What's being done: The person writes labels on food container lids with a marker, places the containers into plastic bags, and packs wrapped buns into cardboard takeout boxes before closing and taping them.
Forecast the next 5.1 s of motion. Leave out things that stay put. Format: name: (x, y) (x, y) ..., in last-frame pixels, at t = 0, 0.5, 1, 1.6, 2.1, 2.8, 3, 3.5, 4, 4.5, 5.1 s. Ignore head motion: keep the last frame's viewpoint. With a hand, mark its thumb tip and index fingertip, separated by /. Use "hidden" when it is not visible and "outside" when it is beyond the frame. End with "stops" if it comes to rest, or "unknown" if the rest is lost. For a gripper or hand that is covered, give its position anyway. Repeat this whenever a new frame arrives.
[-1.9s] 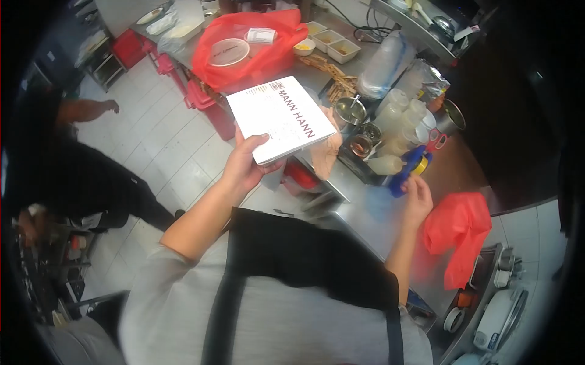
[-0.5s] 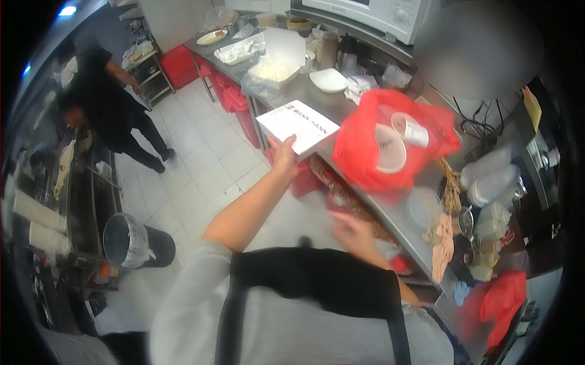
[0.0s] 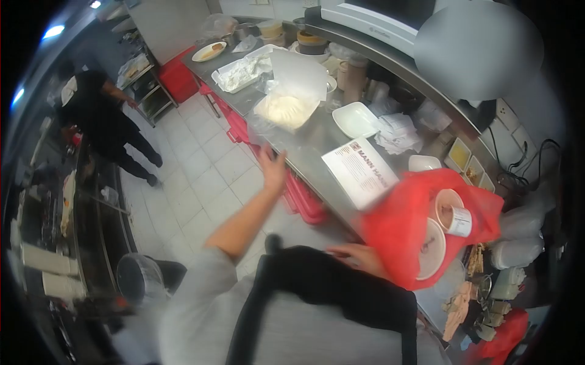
white Mann Hann takeout box: (292, 96) (285, 93) (268, 85) (268, 85) (268, 85) (268, 85) (268, 85) (268, 85) (269, 83) (281, 92) (278, 97)
white bun in clear plastic wrap: (286, 110) (283, 109) (279, 114) (273, 110) (266, 100) (267, 105) (265, 103) (271, 105) (266, 101) (276, 113) (273, 118)
left hand: (283, 152)/(272, 143) (278, 85)/(274, 77) (262, 92)/(264, 92) (268, 80)/(268, 80) (262, 74)/(263, 76) (238, 128)/(242, 118) (241, 130)/(239, 138) (257, 108)/(261, 94) (254, 97)/(256, 86) (275, 99)/(266, 99) (275, 105)/(274, 105)
right hand: (336, 263)/(330, 246) (290, 94)/(291, 74) (304, 107)/(303, 104) (310, 88)/(311, 86) (304, 80)/(303, 76) (297, 124)/(288, 112) (285, 128)/(280, 120) (305, 100)/(309, 103) (286, 100)/(288, 91) (282, 105)/(298, 110) (278, 106)/(290, 110)

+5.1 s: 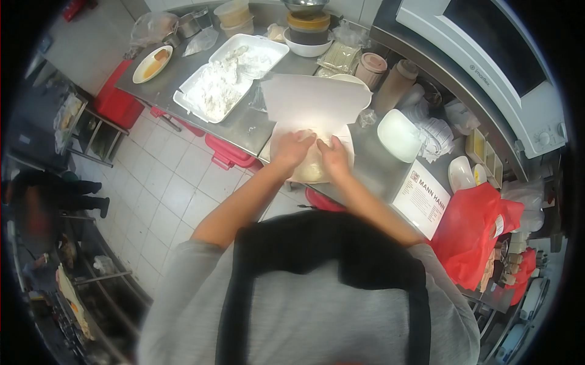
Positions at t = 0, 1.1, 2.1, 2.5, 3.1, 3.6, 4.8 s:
white Mann Hann takeout box: (314, 128) (315, 160) (334, 131) (330, 131) (332, 127) (329, 126) (326, 133)
white bun in clear plastic wrap: (312, 157) (312, 174) (329, 157) stops
left hand: (309, 138)/(301, 134) (299, 159)/(299, 158) (318, 138)/(309, 126) (290, 118)/(280, 105) (306, 94)/(306, 83) (309, 88)/(312, 88) (306, 81)/(308, 69)
right hand: (317, 141)/(327, 138) (322, 164)/(327, 164) (349, 144)/(356, 134) (384, 131)/(390, 122) (374, 107)/(372, 99) (359, 101)/(360, 98) (369, 89)/(368, 83)

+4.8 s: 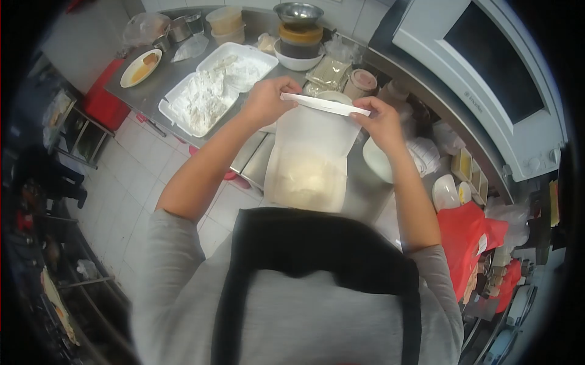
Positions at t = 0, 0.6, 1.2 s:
left hand: (293, 101)/(296, 89) (269, 190)/(272, 185) (273, 177)/(270, 168)
right hand: (358, 112)/(357, 106) (337, 201)/(336, 194) (334, 193)/(337, 189)

